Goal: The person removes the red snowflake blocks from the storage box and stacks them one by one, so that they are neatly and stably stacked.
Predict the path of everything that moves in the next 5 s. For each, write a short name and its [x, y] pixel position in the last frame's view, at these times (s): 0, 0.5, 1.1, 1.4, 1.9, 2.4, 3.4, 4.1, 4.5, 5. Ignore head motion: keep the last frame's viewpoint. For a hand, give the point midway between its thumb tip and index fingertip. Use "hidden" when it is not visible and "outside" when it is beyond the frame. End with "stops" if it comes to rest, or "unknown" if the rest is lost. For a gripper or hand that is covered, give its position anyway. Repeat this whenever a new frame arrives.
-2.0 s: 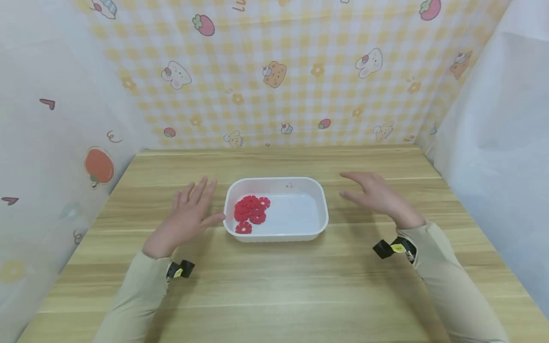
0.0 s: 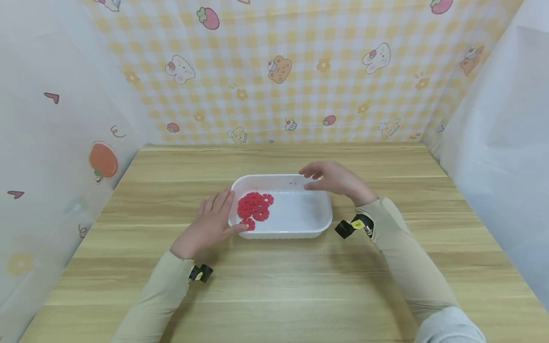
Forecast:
right hand: [300, 181] [283, 180] [265, 188] [259, 193] [253, 194] [250, 198] [251, 203] [250, 205] [252, 203] [256, 200]

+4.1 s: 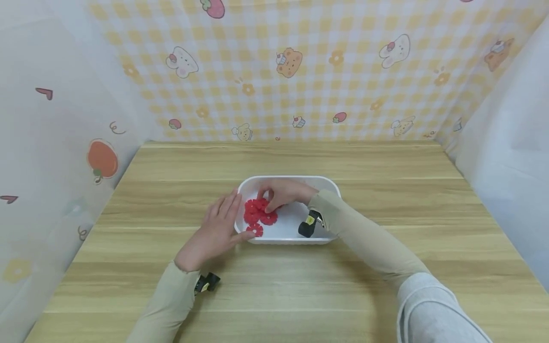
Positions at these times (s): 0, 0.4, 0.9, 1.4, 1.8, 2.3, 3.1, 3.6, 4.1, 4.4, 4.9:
red snowflake block: [262, 204] [263, 203] [267, 200] [273, 196] [282, 192] [300, 191] [319, 186] [335, 186] [349, 191] [355, 195] [358, 201]
right hand: [257, 208] [259, 207] [263, 203] [269, 198] [278, 195] [296, 194] [316, 189] [331, 189] [346, 195] [352, 199] [355, 204]

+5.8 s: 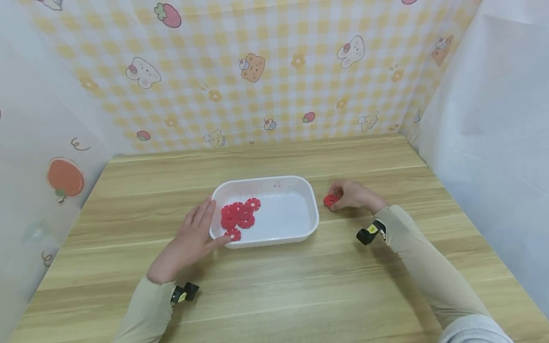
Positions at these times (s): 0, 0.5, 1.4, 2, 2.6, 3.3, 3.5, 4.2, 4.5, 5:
right hand: [329, 204] [329, 204] [328, 203] [325, 198] [320, 192] [303, 185] [297, 184] [272, 187] [260, 191] [247, 204]

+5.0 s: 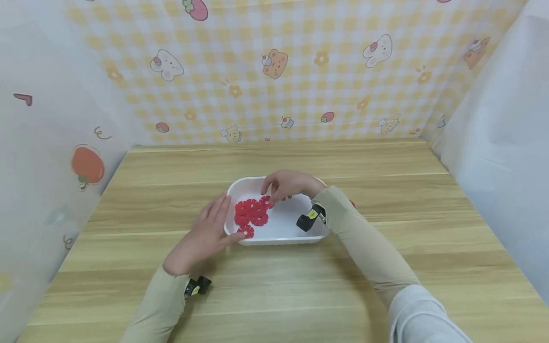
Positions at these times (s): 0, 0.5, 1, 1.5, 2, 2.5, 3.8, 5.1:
red snowflake block: hidden hidden [260, 207] [259, 208] [259, 208] [259, 208] [265, 208] [280, 197]
right hand: [262, 201] [256, 208] [256, 211] [256, 213] [255, 214] [255, 214] [261, 211] [275, 200]

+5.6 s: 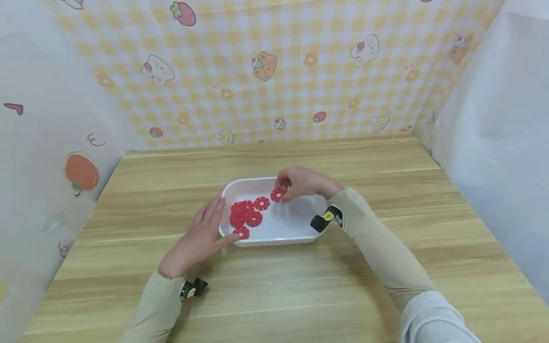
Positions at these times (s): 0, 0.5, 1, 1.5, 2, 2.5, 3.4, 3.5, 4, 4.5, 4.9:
red snowflake block: [279, 194] [289, 192] [299, 191] [310, 188] [322, 187] [335, 189] [342, 201] stops
right hand: [275, 197] [285, 195] [295, 194] [306, 190] [318, 190] [333, 192] [341, 204] stops

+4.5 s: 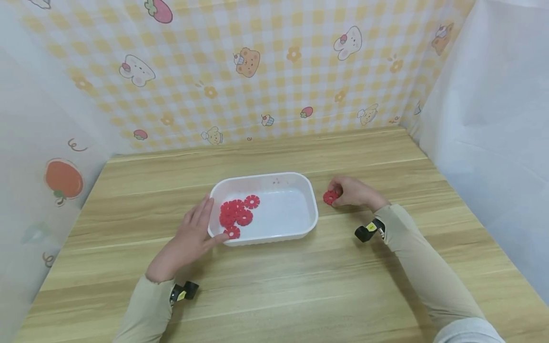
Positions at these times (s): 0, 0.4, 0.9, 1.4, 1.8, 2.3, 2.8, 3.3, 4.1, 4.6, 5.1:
right hand: [330, 200] [330, 199] [330, 199] [329, 197] [324, 192] [318, 185] [311, 184] [299, 183] [277, 185] [261, 188] [249, 193]

